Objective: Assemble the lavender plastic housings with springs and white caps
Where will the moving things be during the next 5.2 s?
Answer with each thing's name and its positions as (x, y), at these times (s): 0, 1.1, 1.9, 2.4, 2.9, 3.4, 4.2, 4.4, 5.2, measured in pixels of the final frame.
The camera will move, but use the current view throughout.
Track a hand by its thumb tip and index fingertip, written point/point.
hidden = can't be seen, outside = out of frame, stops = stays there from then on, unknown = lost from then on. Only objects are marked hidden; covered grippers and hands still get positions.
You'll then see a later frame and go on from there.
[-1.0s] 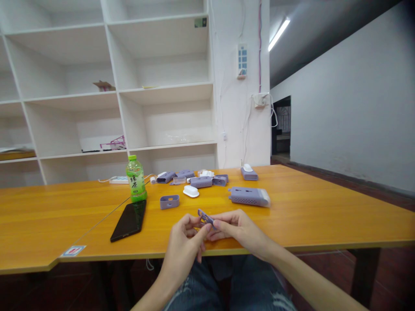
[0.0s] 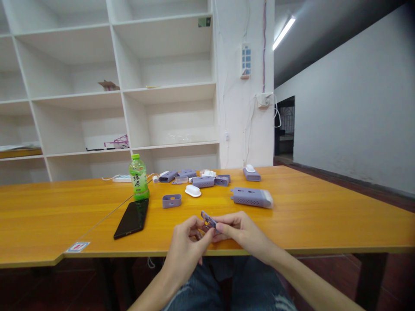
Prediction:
small lavender pusher plate: (209, 219) (207, 222) (208, 221) (208, 221) (209, 218) (211, 221) (210, 226) (210, 228) (211, 231)
metal wire spring: (204, 231) (202, 235) hidden hidden (203, 238) (216, 251) (235, 254) (239, 255) (243, 256)
left hand: (216, 227)/(210, 234) (217, 231)/(213, 235) (215, 231)/(216, 239) (214, 225)/(214, 228) (210, 217)/(210, 224) (206, 218)/(200, 219) (210, 227)/(205, 235) (210, 230)/(206, 238) (210, 233)/(204, 240)
right hand: (215, 228)/(204, 223) (212, 231)/(207, 241) (212, 229)/(206, 237) (213, 225)/(205, 224) (213, 219)/(206, 220) (216, 213)/(210, 218) (211, 236)/(206, 221) (213, 233)/(208, 225) (213, 235)/(210, 228)

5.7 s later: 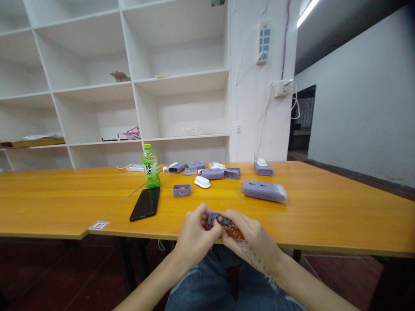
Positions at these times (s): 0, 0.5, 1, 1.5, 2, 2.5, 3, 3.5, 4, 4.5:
small lavender pusher plate: (220, 219) (219, 222) (221, 223) (219, 221) (217, 215) (237, 211) (245, 218) (253, 232) (264, 250) (259, 254)
metal wire spring: (249, 251) (249, 252) (251, 252) (252, 250) (241, 220) (240, 194) (242, 198) (233, 190) (242, 211) (243, 217)
short lavender end cap: (182, 190) (182, 190) (182, 190) (182, 190) (182, 190) (186, 188) (192, 207) (204, 181) (222, 188) (227, 186)
left hand: (219, 222)/(214, 224) (217, 225)/(213, 227) (216, 225)/(215, 230) (218, 221)/(220, 229) (220, 213)/(223, 219) (186, 193)/(189, 181) (199, 205)/(200, 195) (206, 177)/(207, 181) (220, 180)/(223, 181) (229, 180)/(229, 186)
right hand: (225, 228)/(220, 220) (227, 232)/(218, 222) (224, 232)/(216, 221) (222, 231)/(216, 218) (220, 224)/(217, 218) (231, 209)/(232, 202) (235, 197)/(230, 187) (236, 193)/(231, 197) (230, 194)/(224, 202) (231, 195)/(220, 198)

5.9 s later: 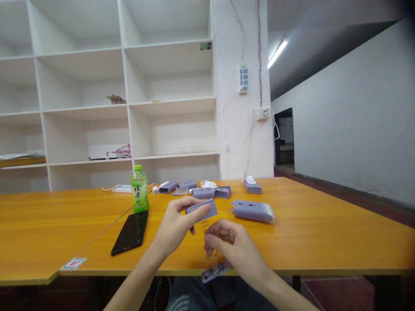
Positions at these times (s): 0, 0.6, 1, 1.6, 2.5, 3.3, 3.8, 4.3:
small lavender pusher plate: (216, 271) (208, 252) (204, 230) (215, 228) (227, 225) hidden hidden hidden
metal wire spring: (210, 241) (201, 227) (190, 221) (201, 226) (214, 224) (215, 227) hidden hidden
short lavender end cap: (202, 210) (190, 196) (174, 207) (182, 224) (195, 228) (196, 232) (204, 232) (207, 234)
perforated lavender housing: (252, 211) (252, 211) (244, 209) (250, 216) (241, 223) (237, 225) (226, 233) (230, 230)
left hand: (211, 205)/(210, 206) (196, 194)/(194, 191) (176, 201)/(166, 195) (196, 240)/(194, 217) (209, 226)/(206, 231) (212, 231)/(209, 232) (223, 257)/(209, 208) (221, 258)/(220, 217)
right hand: (204, 235)/(206, 240) (207, 225)/(205, 221) (241, 210)/(239, 203) (246, 224)/(246, 211) (237, 238)/(235, 211) (231, 242)/(230, 214) (222, 250)/(218, 218) (221, 240)/(221, 216)

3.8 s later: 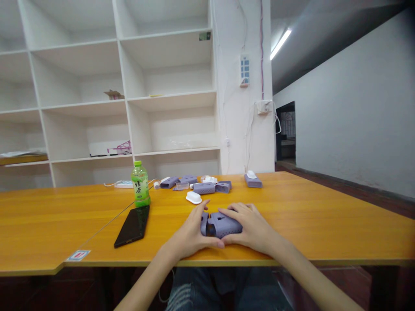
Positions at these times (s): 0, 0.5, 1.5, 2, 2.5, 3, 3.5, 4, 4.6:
short lavender end cap: (204, 225) (206, 227) (206, 224) (207, 231) (207, 231) (207, 231) (209, 232) (207, 231) (208, 226)
perforated lavender housing: (226, 225) (230, 223) (232, 222) (233, 227) (232, 226) (233, 228) (235, 226) (231, 229) (232, 225)
left hand: (223, 249)/(209, 202) (221, 249)/(220, 211) (208, 232)/(215, 215) (209, 239)/(217, 225) (209, 238)/(216, 222) (211, 238)/(217, 223) (212, 239)/(218, 222) (212, 240)/(218, 222) (219, 242)/(218, 214)
right hand: (221, 242)/(218, 212) (221, 233)/(221, 210) (224, 233)/(223, 209) (226, 241)/(222, 215) (224, 238)/(222, 215) (225, 240)/(223, 218) (226, 238)/(224, 218) (222, 238)/(217, 223) (226, 246)/(224, 212)

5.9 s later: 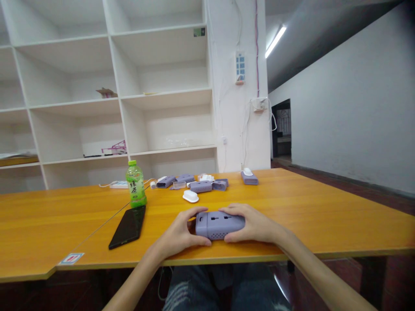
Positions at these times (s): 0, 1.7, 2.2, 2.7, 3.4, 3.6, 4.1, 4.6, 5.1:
short lavender end cap: (202, 225) (206, 220) (218, 223) (237, 233) (225, 236) stops
perforated lavender housing: (226, 225) (223, 213) (229, 214) (230, 217) (221, 219) (221, 220) (228, 225) (223, 222) (223, 223)
white oval brush cap: (191, 196) (191, 196) (192, 195) (192, 204) (197, 204) (209, 197) (221, 206) (218, 207) (218, 207)
right hand: (227, 243)/(222, 210) (220, 226)/(210, 217) (212, 225)/(221, 210) (234, 246)/(223, 202) (225, 253)/(220, 201) (223, 252)/(220, 197) (223, 252)/(222, 192) stops

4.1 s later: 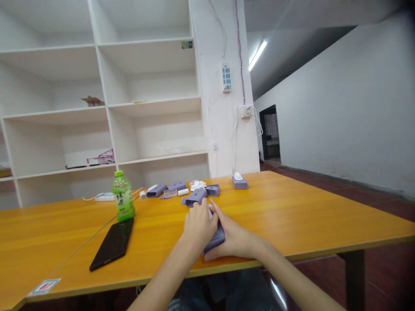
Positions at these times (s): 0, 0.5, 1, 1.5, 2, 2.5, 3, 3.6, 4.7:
perforated lavender housing: (216, 233) (212, 230) (211, 231) (212, 227) (213, 231) (213, 230) (213, 228) (224, 243) (219, 239)
white oval brush cap: (209, 213) (206, 215) (206, 215) (208, 209) (211, 216) (210, 215) (208, 215) (212, 226) (214, 224)
left hand: (213, 211)/(208, 206) (213, 215)/(202, 194) (210, 231)/(210, 202) (213, 212)/(210, 203) (215, 218)/(211, 205) (215, 221)/(212, 205) (214, 221)/(209, 203) (221, 234)/(203, 208) (213, 259)/(207, 218)
right hand: (211, 262)/(210, 199) (212, 263)/(212, 199) (211, 263)/(211, 200) (213, 263)/(212, 199) (213, 264)/(212, 199) (212, 262)/(211, 199) (213, 258)/(211, 199) (220, 245)/(210, 219) (225, 234)/(222, 225)

